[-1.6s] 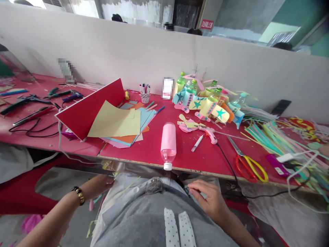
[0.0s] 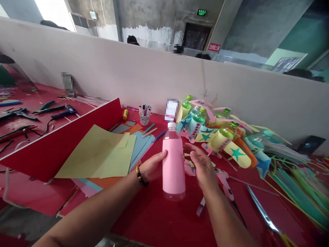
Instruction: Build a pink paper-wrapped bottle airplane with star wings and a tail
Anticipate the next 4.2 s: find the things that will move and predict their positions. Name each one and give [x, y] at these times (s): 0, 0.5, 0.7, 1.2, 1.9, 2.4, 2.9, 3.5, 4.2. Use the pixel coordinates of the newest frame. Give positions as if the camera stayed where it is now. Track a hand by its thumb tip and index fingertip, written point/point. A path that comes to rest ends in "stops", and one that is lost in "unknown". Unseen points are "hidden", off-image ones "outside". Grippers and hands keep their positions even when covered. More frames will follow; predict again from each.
pink paper-wrapped bottle: [173, 165] [170, 169] [173, 171] [172, 176] [173, 171] [173, 176] [182, 167] [183, 161] [183, 158]
left hand: [168, 150]/[181, 155] [168, 158]/[179, 159] [172, 159]/[179, 154] [170, 163]/[180, 158] [177, 168]/[178, 151] [180, 170]/[181, 153] [181, 184]/[181, 152] [181, 185]/[179, 149] [182, 187]/[174, 147]
right hand: [192, 152]/[187, 145] [180, 161]/[179, 150] [181, 161]/[180, 150] [185, 158]/[182, 153] [186, 157]/[187, 148] [179, 163]/[187, 148] [190, 157]/[195, 145] [185, 160]/[194, 144] [187, 158]/[191, 144]

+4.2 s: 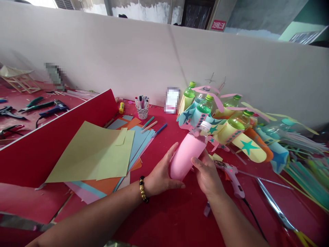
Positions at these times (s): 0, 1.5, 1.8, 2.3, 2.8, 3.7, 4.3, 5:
pink paper-wrapped bottle: [187, 156] [169, 201] [169, 223] [173, 224] [172, 243] [173, 245] outside outside
pink paper wing with purple star: hidden hidden hidden hidden [200, 174] [200, 174] [203, 175] [205, 184]
left hand: [187, 189]/[176, 143] [173, 219]/[151, 175] [169, 246]/[147, 192] outside/[169, 222] outside/[169, 218] outside/[163, 219] outside/[160, 220] [156, 242]/[153, 202]
right hand: [192, 157]/[195, 139] [178, 192]/[180, 154] [190, 180]/[180, 161] [182, 167]/[179, 157] unknown

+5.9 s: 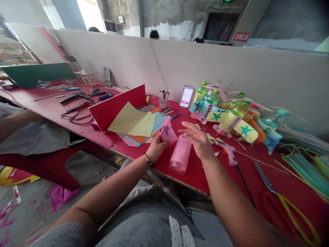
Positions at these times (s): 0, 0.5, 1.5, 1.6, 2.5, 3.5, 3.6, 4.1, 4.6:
pink paper-wrapped bottle: [181, 154] [184, 156] [180, 159] [179, 160] [178, 165] [185, 155] stops
pink paper wing with purple star: [168, 130] [165, 130] [170, 133] [167, 131] [186, 139] [192, 131] [193, 129] [190, 132] [191, 133]
left hand: [173, 141]/[172, 134] [170, 139]/[168, 135] [172, 141]/[168, 143] [169, 140]/[166, 141] [181, 149]/[173, 149] [182, 160]/[182, 149] [181, 156]/[181, 146] [180, 154]/[185, 142] [181, 154]/[185, 142]
right hand: [185, 134]/[182, 124] [183, 138]/[183, 132] [185, 135]/[185, 142] [184, 136]/[186, 143] [190, 158]/[193, 151] [194, 140]/[197, 140] [194, 138]/[197, 139] [193, 142]/[196, 141] [193, 143]/[195, 139]

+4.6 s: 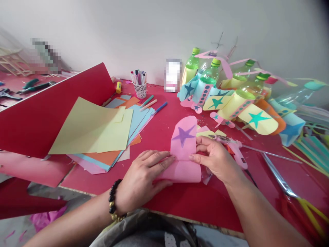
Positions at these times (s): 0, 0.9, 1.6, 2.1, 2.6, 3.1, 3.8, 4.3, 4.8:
pink paper-wrapped bottle: [180, 171] [179, 170] [178, 170] [179, 166] stops
pink paper wing with purple star: [184, 138] [185, 139] [188, 143] [175, 134] [162, 128] [159, 131] [154, 129] [152, 126] [152, 126]
pink hot glue gun: [235, 150] [235, 150] [235, 150] [237, 152] [249, 147] [265, 140] [203, 151] [198, 156] [196, 159]
left hand: [173, 180]/[176, 158] [173, 180]/[175, 162] [171, 173]/[177, 163] [171, 170]/[174, 157] [162, 148]/[162, 144] [162, 146]/[153, 143] [158, 142]/[160, 136] [157, 142]/[158, 133] [157, 142]/[159, 133]
right hand: [188, 157]/[190, 148] [192, 158]/[190, 149] [191, 157]/[191, 150] [232, 149]/[244, 155] unknown

